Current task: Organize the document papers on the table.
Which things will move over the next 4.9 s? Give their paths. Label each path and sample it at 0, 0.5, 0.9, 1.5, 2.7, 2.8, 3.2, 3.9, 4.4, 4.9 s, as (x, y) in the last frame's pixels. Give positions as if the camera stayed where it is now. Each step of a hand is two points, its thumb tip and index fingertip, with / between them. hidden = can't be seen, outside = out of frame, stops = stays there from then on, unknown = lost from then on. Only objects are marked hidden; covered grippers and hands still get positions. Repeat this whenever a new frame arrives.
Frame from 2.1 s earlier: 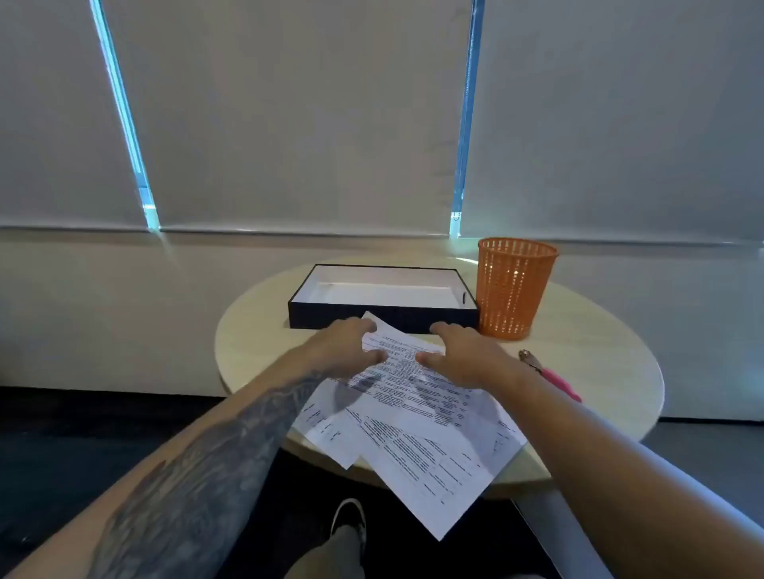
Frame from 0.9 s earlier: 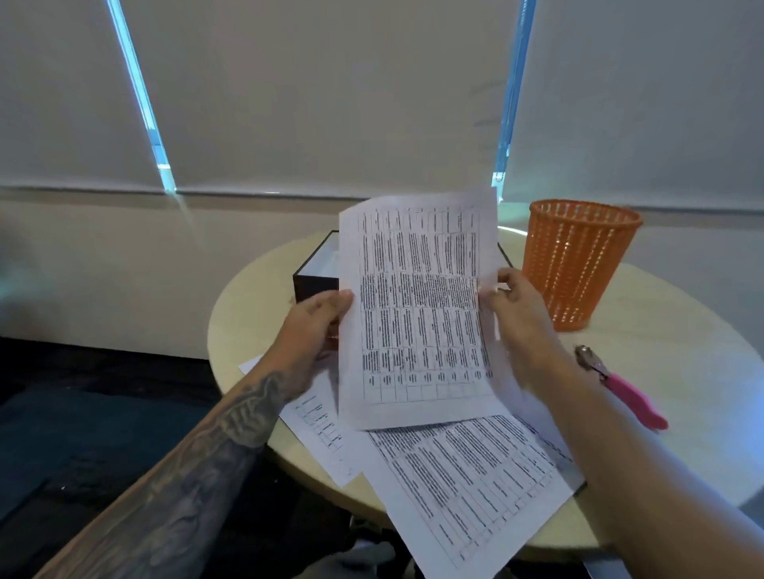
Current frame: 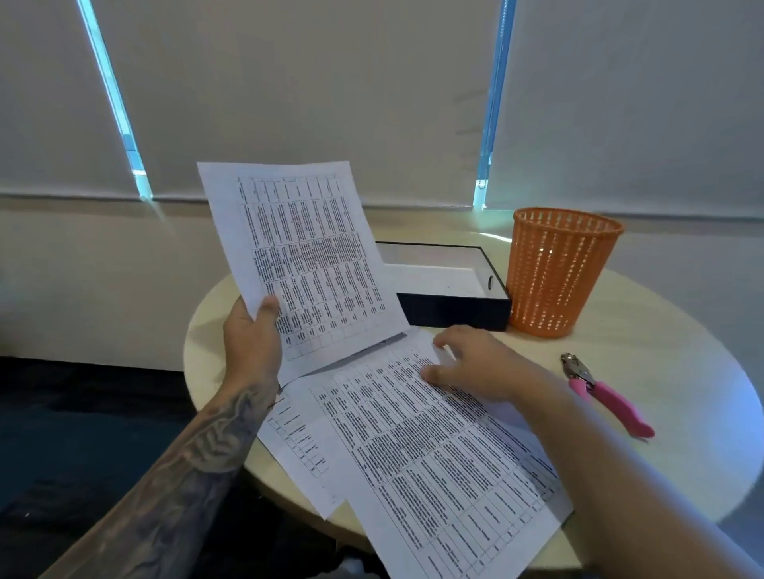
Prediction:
printed paper sheet: (304, 263) (285, 259) (266, 252) (332, 245) hidden hidden hidden hidden hidden hidden
printed paper sheet: (430, 454) (434, 447) (416, 388) (407, 321) (406, 243) (406, 250) (326, 235) (310, 242) (404, 236) (330, 191)
printed paper sheet: (301, 448) (301, 448) (301, 448) (301, 448) (301, 448) (301, 448) (301, 448) (405, 425) (419, 380) (408, 301)
left hand: (270, 295)/(274, 281) (256, 297)/(257, 278) (248, 299)/(243, 279) (339, 305)/(351, 309) (341, 269)/(344, 258) (345, 278)/(346, 264) (295, 277)/(295, 269) (284, 284)/(288, 276) (344, 297)/(354, 293) (330, 284)/(329, 281)
right hand: (419, 369)/(433, 342) (426, 355)/(423, 343) (453, 332)/(449, 295) (469, 301)/(474, 278) (473, 272)/(475, 255) (468, 281)/(470, 258) (451, 331)/(455, 322) (466, 356)/(454, 349) (498, 301)/(494, 282) (483, 278)/(525, 252)

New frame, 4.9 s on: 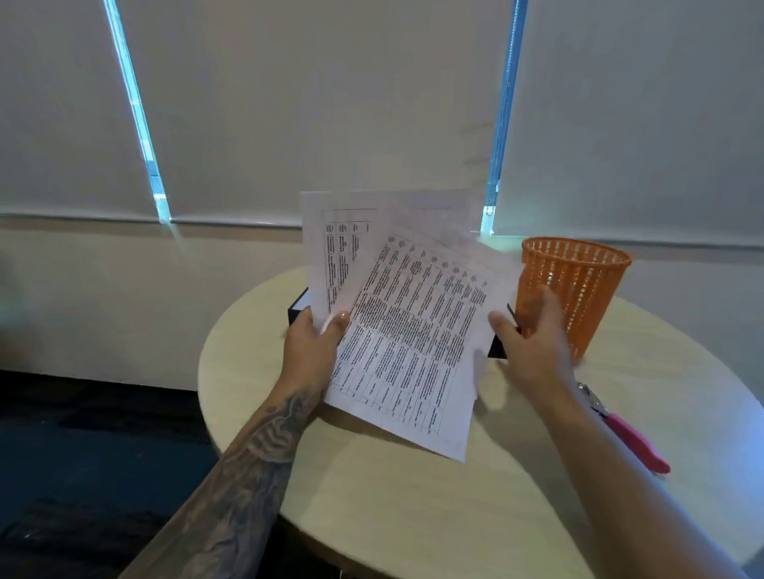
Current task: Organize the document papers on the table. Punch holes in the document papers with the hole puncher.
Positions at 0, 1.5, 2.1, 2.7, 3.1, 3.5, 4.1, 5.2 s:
printed paper sheet: (418, 332) (425, 286) (403, 273) (434, 304) (431, 312) (424, 312) (455, 263) (362, 315)
pink-handled hole puncher: (621, 429) (621, 429) (621, 429) (621, 429) (621, 429) (621, 429) (621, 429) (565, 419)
left hand: (343, 314)/(341, 310) (363, 313)/(364, 302) (352, 317)/(356, 306) (333, 321)/(336, 314) (340, 318)/(339, 311) (338, 327)/(345, 310) (347, 298)/(364, 320) (402, 339)/(400, 335)
right hand: (492, 311)/(533, 286) (478, 317)/(488, 287) (461, 330)/(458, 311) (518, 311)/(515, 295) (511, 315)/(514, 298) (496, 327)/(497, 305) (487, 319)/(492, 300) (549, 403)/(570, 390)

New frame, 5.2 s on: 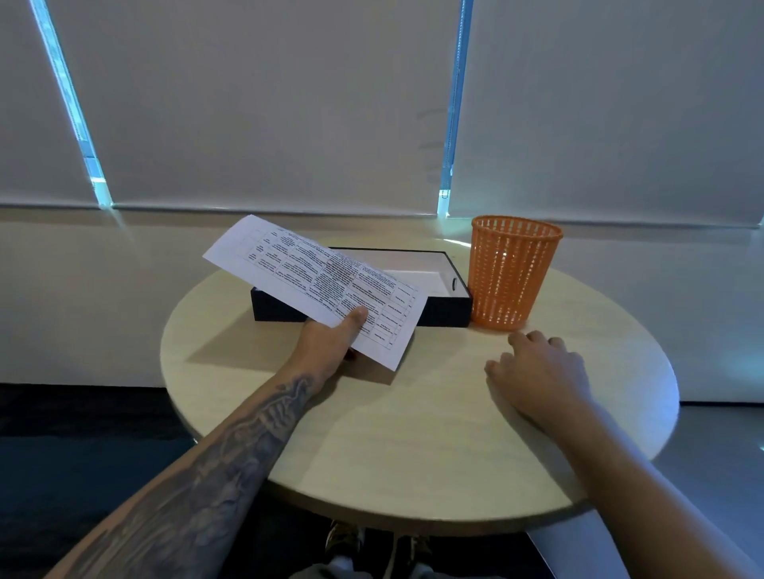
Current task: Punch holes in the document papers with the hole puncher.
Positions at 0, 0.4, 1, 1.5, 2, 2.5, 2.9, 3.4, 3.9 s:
printed paper sheet: (325, 284) (319, 285) (300, 281) (295, 284) (300, 285) (316, 293) (316, 294) (314, 297) (319, 303)
pink-handled hole puncher: (506, 360) (492, 358) (445, 351) (425, 350) (424, 352) (423, 354) (421, 354) stops
left hand: (364, 308)/(362, 304) (361, 308)/(357, 304) (342, 298)/(339, 292) (338, 295)/(336, 295) (341, 295)/(340, 298) (346, 295)/(348, 305) (346, 296)/(349, 305) (345, 302)/(347, 307) (344, 308)/(347, 319)
right hand: (495, 357)/(514, 346) (473, 363)/(485, 335) (434, 331)/(440, 359) (417, 339)/(420, 373) (417, 346)/(427, 374) (414, 348)/(427, 376) (410, 349)/(429, 378) (405, 350)/(432, 379) (399, 353)/(429, 380)

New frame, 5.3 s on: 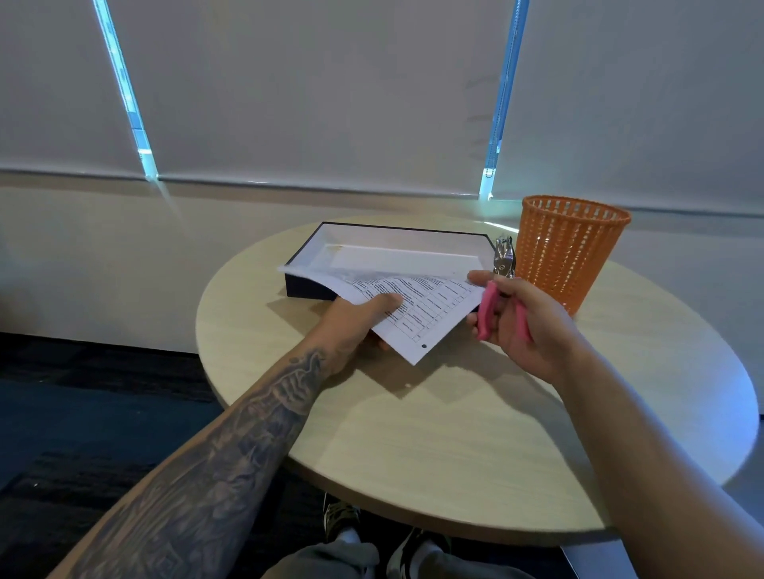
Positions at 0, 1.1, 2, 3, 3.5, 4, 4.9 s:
printed paper sheet: (400, 301) (380, 284) (354, 268) (361, 273) (371, 275) (394, 292) (400, 294)
pink-handled hole puncher: (501, 293) (453, 296) (440, 338) (439, 334) (445, 341) (453, 350) (455, 351)
left hand: (399, 298)/(399, 297) (393, 285)/(402, 317) (384, 279)/(393, 315) (389, 280)/(398, 315) (394, 287)/(400, 324) (401, 299)/(402, 337) (403, 304)/(404, 342)
right hand: (496, 281)/(469, 281) (449, 282)/(429, 280) (432, 334)/(433, 363) (428, 326)/(435, 355) (431, 328)/(439, 359) (438, 340)/(448, 367) (440, 342)/(449, 367)

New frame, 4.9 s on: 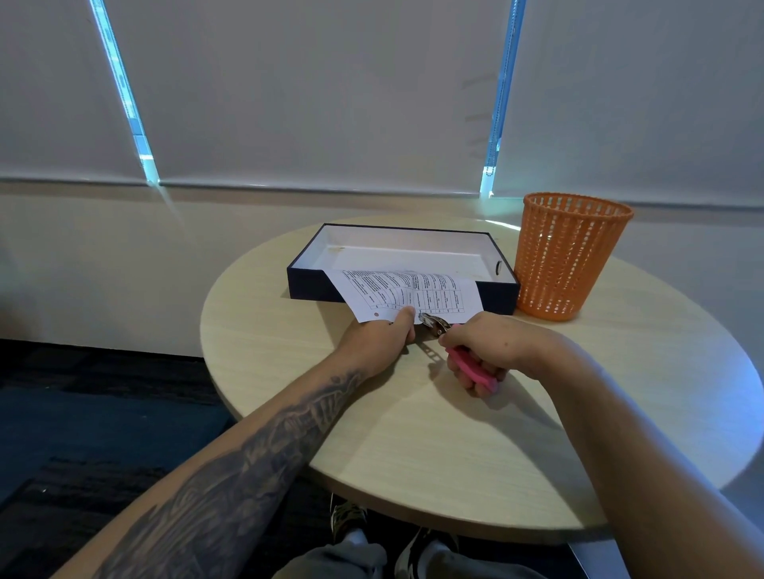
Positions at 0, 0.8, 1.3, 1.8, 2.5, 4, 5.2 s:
printed paper sheet: (403, 294) (391, 273) (394, 278) (393, 291) (360, 281) (354, 250) (359, 259)
pink-handled hole puncher: (460, 350) (491, 321) (503, 358) (502, 360) (502, 360) (465, 336) (461, 342)
left hand: (406, 304)/(408, 341) (388, 286)/(395, 318) (390, 291)/(392, 330) (388, 290)/(408, 306) (417, 301)/(423, 335) (412, 274)/(421, 300) (417, 283)/(429, 312)
right hand: (444, 341)/(454, 366) (476, 314)/(484, 335) (485, 306)/(498, 332) (462, 306)/(470, 309) (481, 323)/(507, 316) (456, 322)/(447, 351) (450, 316)/(445, 356)

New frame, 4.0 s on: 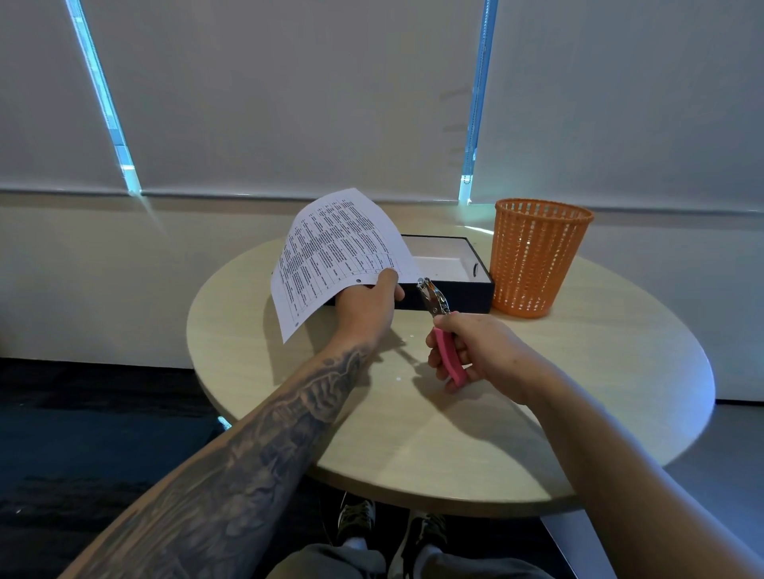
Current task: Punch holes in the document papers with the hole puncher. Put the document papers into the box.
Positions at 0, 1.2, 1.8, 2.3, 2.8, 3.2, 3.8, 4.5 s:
printed paper sheet: (337, 253) (341, 261) (339, 273) (349, 278) (351, 284) (345, 282) (364, 295) (403, 252)
pink-handled hole puncher: (442, 331) (438, 337) (446, 350) (443, 353) (444, 355) (468, 320) (492, 362) (492, 362)
left hand: (392, 275)/(400, 298) (396, 283)/(408, 309) (397, 305)/(405, 335) (399, 317)/(398, 345) (396, 317)/(391, 337) (394, 307)/(401, 339) (416, 308)/(416, 344) (305, 220)/(342, 239)
right hand: (434, 319)/(426, 346) (428, 314)/(424, 351) (429, 325)/(437, 362) (423, 336)/(436, 364) (422, 336)/(436, 367) (469, 323)/(488, 340) (427, 253)/(426, 287) (456, 247)/(450, 237)

